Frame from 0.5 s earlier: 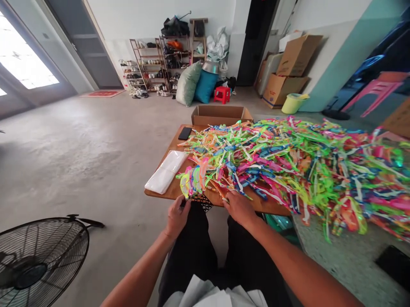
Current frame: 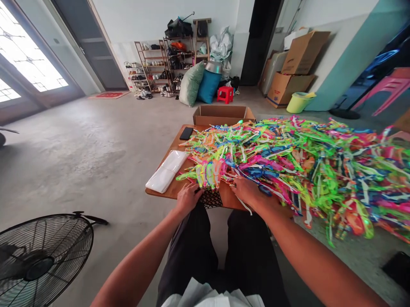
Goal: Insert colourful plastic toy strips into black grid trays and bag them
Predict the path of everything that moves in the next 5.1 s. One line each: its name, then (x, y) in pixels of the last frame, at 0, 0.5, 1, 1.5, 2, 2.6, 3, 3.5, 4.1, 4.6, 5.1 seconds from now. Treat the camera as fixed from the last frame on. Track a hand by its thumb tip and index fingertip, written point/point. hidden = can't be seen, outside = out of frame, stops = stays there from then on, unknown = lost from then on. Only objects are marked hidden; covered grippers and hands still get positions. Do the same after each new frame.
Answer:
black grid tray: (210, 197) (214, 195) (212, 192) (212, 192) (212, 192) (212, 192) (212, 192) (211, 194) (211, 194) (207, 194) (200, 192)
orange and white toy strip: (229, 183) (235, 186) (237, 187) (256, 192) (211, 185) (207, 186) (180, 172) (192, 169) (193, 170) (196, 170) hidden
orange and white toy strip: hidden hidden hidden hidden hidden hidden hidden (245, 181) (257, 176) (233, 178) (217, 171)
left hand: (202, 190)/(200, 193) (203, 189)/(202, 188) (242, 201)/(242, 204) (253, 211)/(251, 206) (211, 203)/(211, 198) (209, 207)/(209, 201) (196, 188)/(195, 189) (201, 186)/(198, 188) (201, 186)/(199, 187) (202, 189)/(202, 187) (202, 190)/(204, 190)
right hand: (232, 187)/(233, 187) (240, 192)/(245, 198) (241, 204)/(239, 210) (247, 212)/(243, 211) (212, 204)/(208, 204) (209, 204)/(202, 201) (240, 189)/(239, 188) (245, 192)/(246, 193) (247, 190)/(250, 194) (215, 193)/(216, 193) (203, 194)/(204, 194)

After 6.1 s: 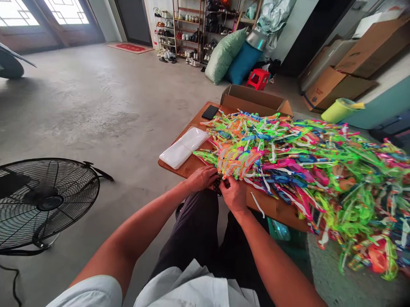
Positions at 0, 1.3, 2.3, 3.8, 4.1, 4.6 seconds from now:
green toy strip: hidden hidden (225, 240) (206, 192) (202, 170) (208, 161)
blue and white toy strip: hidden (273, 177) (250, 200) (245, 172) (244, 169) (236, 167)
left hand: (220, 177)/(217, 178) (261, 176)/(263, 176) (237, 202)/(233, 203) (194, 199)/(193, 200) (212, 182)/(208, 183) (219, 176)/(214, 174)
right hand: (222, 182)/(222, 183) (275, 183)/(273, 187) (234, 207)/(229, 197) (229, 178)/(227, 176) (228, 179)/(225, 176) (226, 178)/(225, 182)

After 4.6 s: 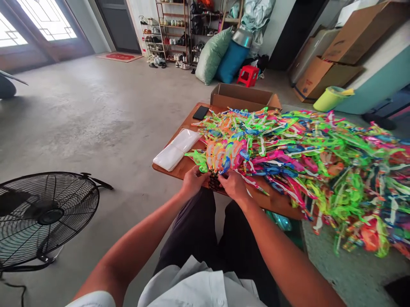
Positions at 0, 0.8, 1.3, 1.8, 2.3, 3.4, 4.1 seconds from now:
green toy strip: (199, 160) (198, 168) (200, 176) (207, 176) (190, 170) (201, 158) (207, 156)
blue and white toy strip: (227, 164) (244, 165) (230, 175) (224, 169) (238, 161) (230, 164) (224, 157)
left hand: (211, 173)/(207, 173) (209, 173)/(205, 173) (216, 187)/(213, 186) (216, 185)/(215, 186) (210, 178)/(206, 172) (208, 175)/(207, 176) (210, 176)/(209, 177)
right hand: (219, 175)/(219, 179) (229, 175)/(227, 172) (218, 185)/(218, 180) (216, 181)/(217, 185) (224, 174)/(223, 175) (219, 173)/(219, 173) (217, 173)/(217, 173)

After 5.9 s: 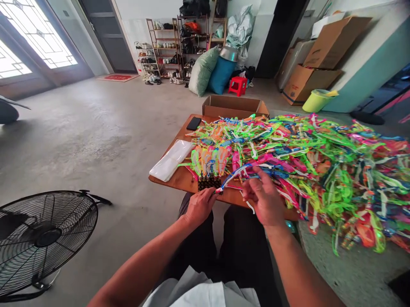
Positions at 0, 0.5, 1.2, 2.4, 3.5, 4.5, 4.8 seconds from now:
blue and white toy strip: (236, 175) (227, 173) (237, 172) (203, 172) (186, 159) (200, 161) (201, 161)
pink and white toy strip: (236, 188) (237, 188) (250, 171) (218, 168) (224, 162) (219, 164) (219, 162)
left hand: (218, 196)/(220, 192) (216, 193)/(216, 190) (224, 199)/(228, 196) (210, 203)/(213, 197) (197, 180)/(199, 179) (206, 182)/(206, 181) (206, 182)/(206, 180)
right hand: (248, 182)/(245, 175) (241, 189)/(239, 185) (242, 181)/(242, 181) (207, 199)/(212, 201) (213, 181)/(213, 180) (214, 177)/(215, 179) (214, 176)/(215, 179)

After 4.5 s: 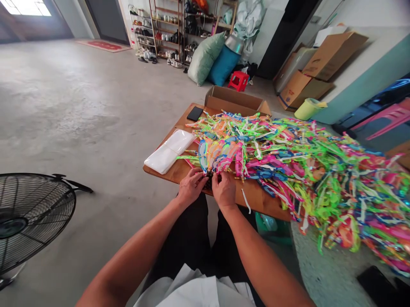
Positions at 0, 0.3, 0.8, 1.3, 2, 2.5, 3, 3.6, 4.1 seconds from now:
black grid tray: (210, 180) (210, 180) (210, 180) (210, 180) (210, 180) (222, 181) stops
blue and white toy strip: (202, 156) (203, 156) (205, 157) (207, 155) (207, 155) (207, 155) (207, 155) (212, 158) (218, 159)
pink and white toy strip: (224, 161) (223, 159) (225, 157) (225, 153) (224, 158) (233, 159) (233, 159) (233, 159) hidden
light green and white toy strip: hidden hidden hidden hidden hidden (261, 178) (255, 175) (247, 171) (238, 169)
left hand: (207, 179)/(206, 177) (207, 178)/(207, 176) (207, 178)/(207, 176) (208, 179)/(208, 176) (206, 180)/(207, 178) (210, 178)/(211, 177) (207, 179)/(206, 175) (216, 180)/(214, 180) (217, 179)/(216, 177)
right hand: (215, 174)/(215, 176) (215, 173)/(215, 176) (218, 169)/(219, 171) (219, 168)/(220, 172) (216, 169)/(218, 171) (242, 180)/(242, 182) unknown

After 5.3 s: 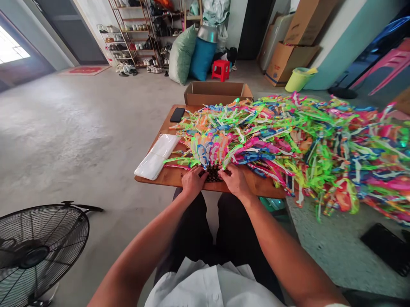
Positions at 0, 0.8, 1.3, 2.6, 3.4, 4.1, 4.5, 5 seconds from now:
light green and white toy strip: (231, 155) (219, 156) (216, 155) (219, 153) (218, 153) (214, 153) stops
left hand: (207, 173)/(205, 172) (209, 173)/(208, 171) (209, 173)/(209, 173) (203, 171)/(203, 172) (207, 171)/(206, 173) (207, 171)/(205, 174) (202, 176)/(203, 174) (218, 178)/(221, 171)
right hand: (219, 171)/(219, 171) (212, 171)/(213, 172) (211, 170)/(212, 171) (213, 169)/(214, 173) (213, 169)/(214, 173) (211, 169)/(212, 171) (232, 159)/(235, 160) (259, 166)/(258, 170)

